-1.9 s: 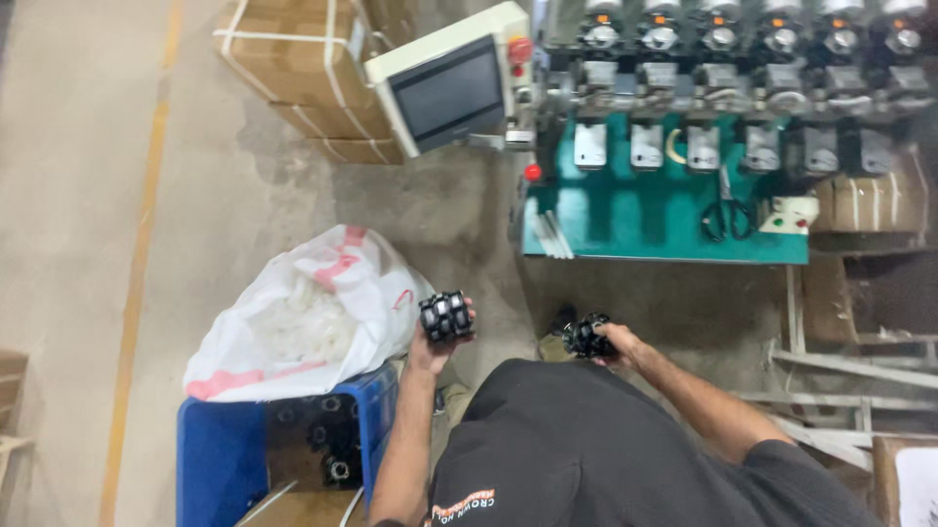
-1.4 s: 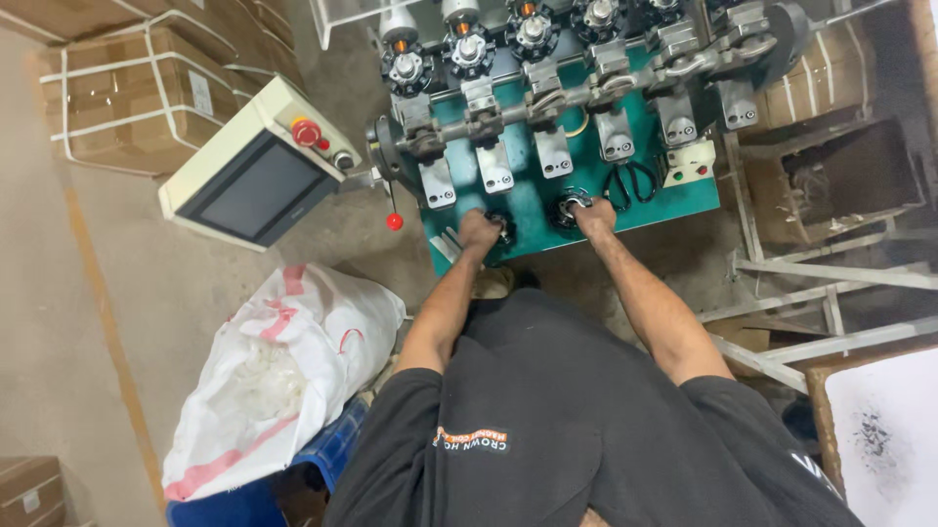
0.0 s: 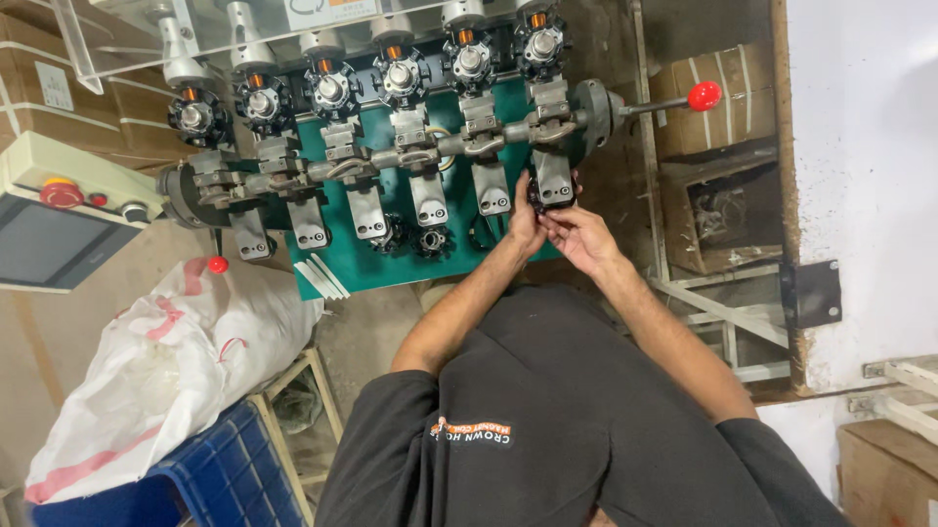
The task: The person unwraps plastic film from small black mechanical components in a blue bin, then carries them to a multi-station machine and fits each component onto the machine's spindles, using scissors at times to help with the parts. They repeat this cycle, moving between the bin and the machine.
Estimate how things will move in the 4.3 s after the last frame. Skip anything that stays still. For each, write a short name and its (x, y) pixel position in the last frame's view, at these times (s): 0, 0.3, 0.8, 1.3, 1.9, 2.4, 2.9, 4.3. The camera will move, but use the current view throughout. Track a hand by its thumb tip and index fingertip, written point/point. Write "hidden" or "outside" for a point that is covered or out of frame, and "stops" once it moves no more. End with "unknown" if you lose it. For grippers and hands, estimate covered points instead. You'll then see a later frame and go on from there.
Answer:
black stator core: (432, 240) (432, 240) (419, 234) (487, 205) stops
black stator core: hidden hidden hidden (422, 242) (420, 235) (439, 232) (426, 213) (433, 215)
left hand: (523, 164)/(567, 164) (530, 162)/(574, 166) (449, 249)/(440, 214) (457, 176)/(492, 169) (477, 233)/(470, 222) (410, 213)/(451, 199) (414, 179)/(459, 179) (379, 207)/(389, 203)
right hand: (554, 204)/(546, 204) (554, 210)/(545, 208) (495, 236)/(486, 239) (493, 216)/(486, 214) (499, 245)/(492, 243) (444, 234)/(435, 238) (442, 225)/(433, 224) (417, 260)/(410, 249)

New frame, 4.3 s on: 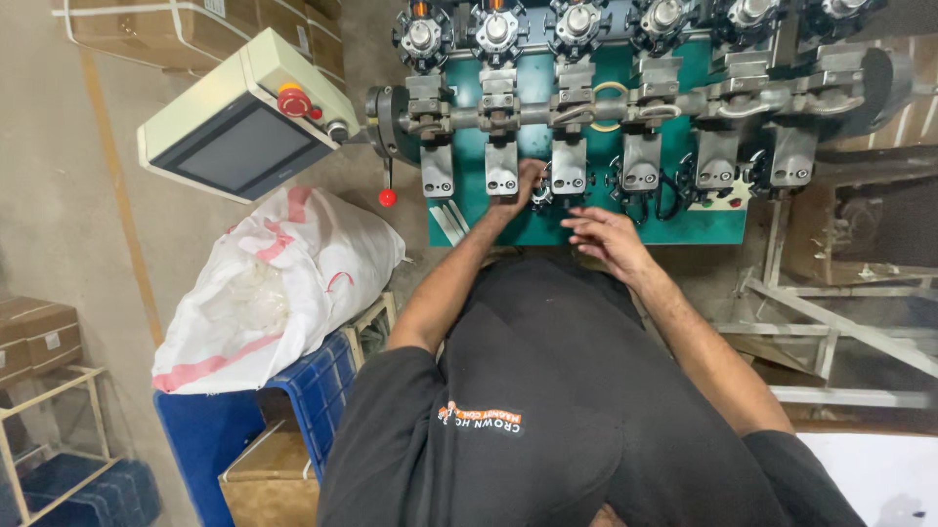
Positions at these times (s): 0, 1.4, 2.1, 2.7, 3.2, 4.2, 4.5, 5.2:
black stator core: (539, 190) (501, 186) (490, 22) stops
black stator core: hidden hidden (524, 213) (438, 190) (445, 195) (425, 82) (417, 37) (417, 37)
left hand: (541, 162)/(542, 159) (488, 148)/(532, 156) (526, 173)/(534, 174) (422, 157)/(463, 154) (428, 164)/(464, 160) (365, 173)/(371, 163) (359, 167)/(373, 158) (344, 184)/(370, 156)
right hand: (578, 225)/(570, 212) (504, 207)/(496, 204) (539, 200)/(524, 207) (448, 201)/(444, 202) (550, 181)/(538, 174) (865, 140)/(876, 146) (819, 77)/(827, 62) (658, 193)/(672, 176)

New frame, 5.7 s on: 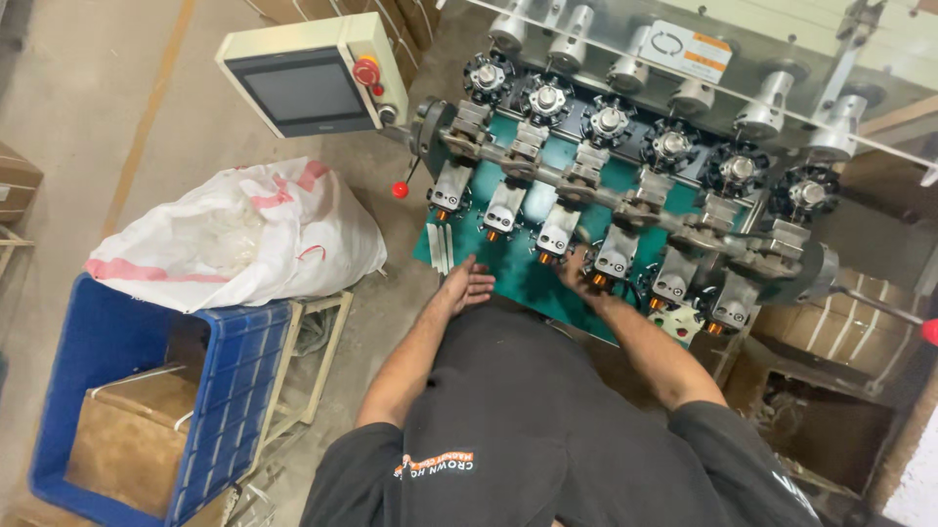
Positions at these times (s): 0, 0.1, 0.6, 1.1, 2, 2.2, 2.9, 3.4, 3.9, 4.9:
roll of masking tape: hidden (508, 267) (494, 261) (477, 322) (474, 311) (474, 314) (472, 309) (463, 316) (462, 312) (456, 306)
left hand: (480, 241)/(499, 258) (477, 242)/(500, 268) (487, 243)/(496, 245) (491, 303)/(489, 302) (490, 301)/(483, 298) (493, 290)/(486, 287) (485, 304)/(477, 300) (495, 252)/(484, 228) (479, 266)/(472, 258) (473, 251)/(467, 244)
right hand: (537, 246)/(544, 232) (502, 271)/(504, 260) (489, 272)/(494, 264) (477, 297)/(486, 294) (487, 287)/(481, 276) (481, 285)/(487, 277) (480, 290)/(482, 274) (482, 283)/(477, 279) (468, 274)/(467, 279) (464, 272)/(463, 273)

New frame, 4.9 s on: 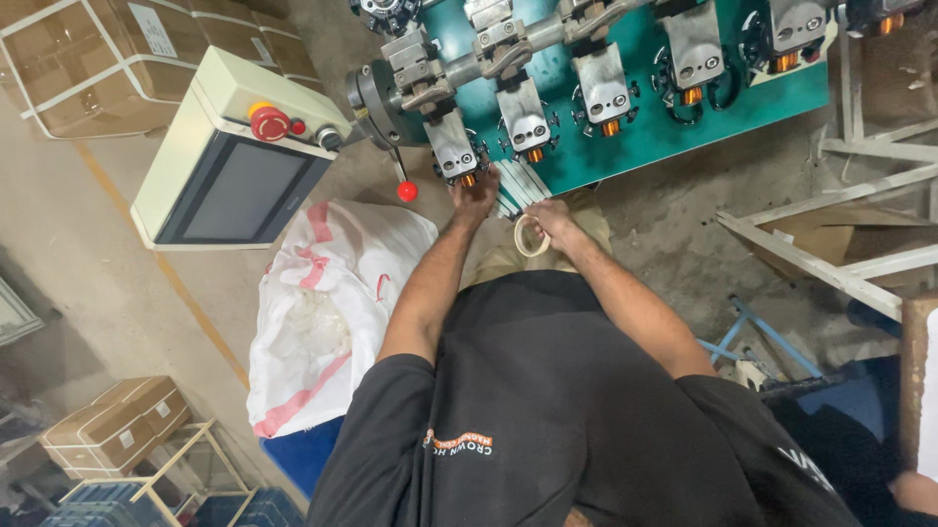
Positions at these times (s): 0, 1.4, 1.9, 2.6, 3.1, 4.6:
roll of masking tape: (532, 234) (566, 242) (578, 130) (578, 105) stops
black-handled scissors: (701, 91) (701, 91) (701, 91) (666, 161) outside outside
left hand: (503, 170)/(491, 169) (459, 191)/(440, 182) (408, 256)/(395, 255) (457, 212)/(453, 208) (698, 159)/(698, 147) outside
right hand: (512, 198)/(513, 201) (556, 206)/(550, 206) (587, 152)/(599, 120) (641, 165)/(651, 184) outside outside

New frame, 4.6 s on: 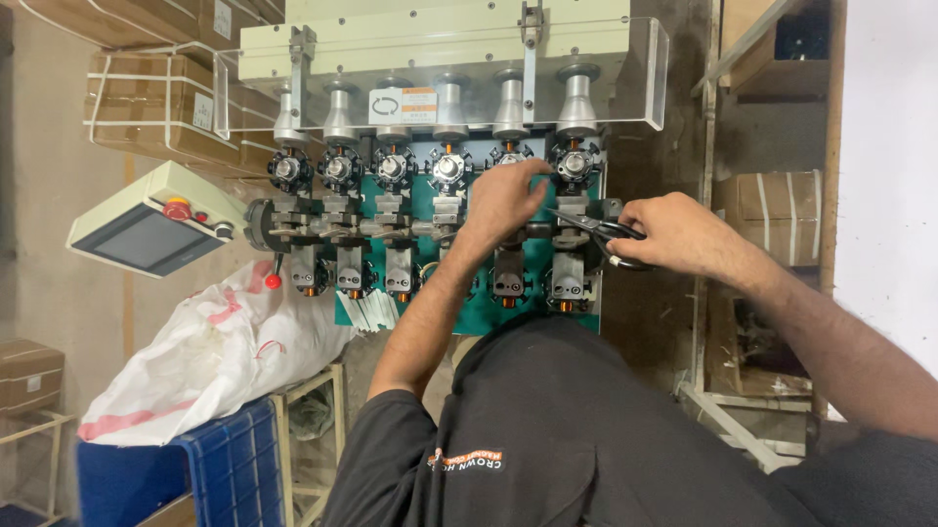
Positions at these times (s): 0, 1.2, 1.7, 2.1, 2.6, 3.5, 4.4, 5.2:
black-handled scissors: (601, 228) (528, 220) (482, 224) (507, 228) (412, 217) (404, 213) (385, 227) (309, 226)
left hand: (539, 186)/(540, 177) (457, 179)/(448, 178) (452, 152)/(456, 150) (438, 197)/(446, 188) (403, 167)/(403, 167) (351, 182)/(346, 178) (342, 202)/(346, 196) (307, 156)/(309, 153)
right hand: (612, 249)/(629, 230) (545, 243)/(560, 217) (499, 240)/(517, 225) (522, 242)/(540, 224) (435, 228)/(455, 211) (421, 228)/(442, 206) (413, 240)/(431, 227) (339, 241)/(361, 227)

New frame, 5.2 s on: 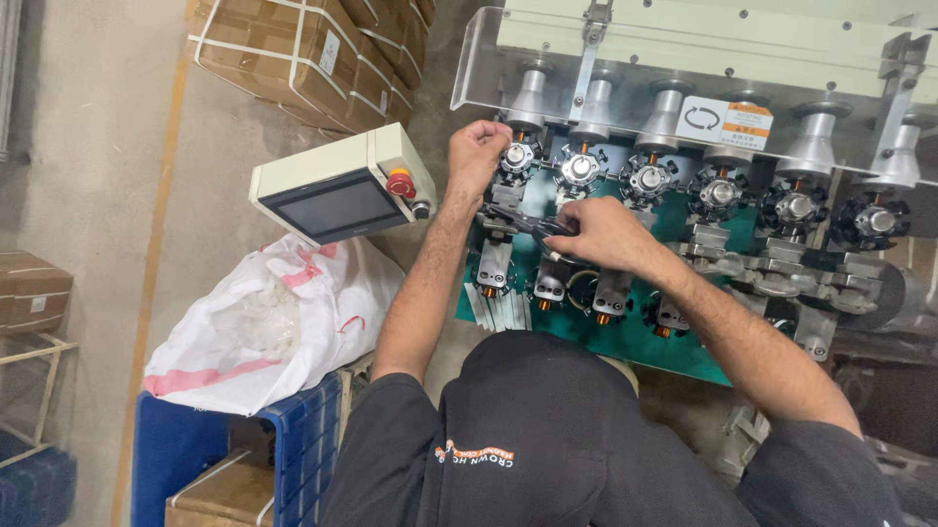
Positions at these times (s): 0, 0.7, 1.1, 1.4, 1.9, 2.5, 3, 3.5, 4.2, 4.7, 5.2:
black stator with copper winding: (491, 280) (491, 280) (488, 279) (486, 278) (483, 278) (494, 308) (510, 325) (518, 335) (482, 348) (484, 360) (530, 356)
black-handled scissors: (531, 224) (599, 294) (657, 372) (678, 345) (654, 325) stops
left hand: (508, 137)/(508, 134) (483, 177)/(496, 165) (494, 210)/(498, 201) (489, 273)/(491, 265) (463, 240)/(479, 241) (508, 299)/(506, 278) (520, 316)/(520, 307) (495, 307)/(516, 303) (490, 340)/(490, 333) (496, 362)/(485, 337) (529, 356)/(537, 324)
right hand: (552, 245)/(570, 233) (608, 303)/(615, 288) (661, 376)/(666, 372) (653, 335)/(666, 330) (544, 362)/(548, 353) (506, 268)/(500, 283) (554, 328)/(551, 321) (537, 323)/(532, 317) (525, 330)/(523, 337) (519, 342)/(525, 348) (556, 341)/(555, 334)

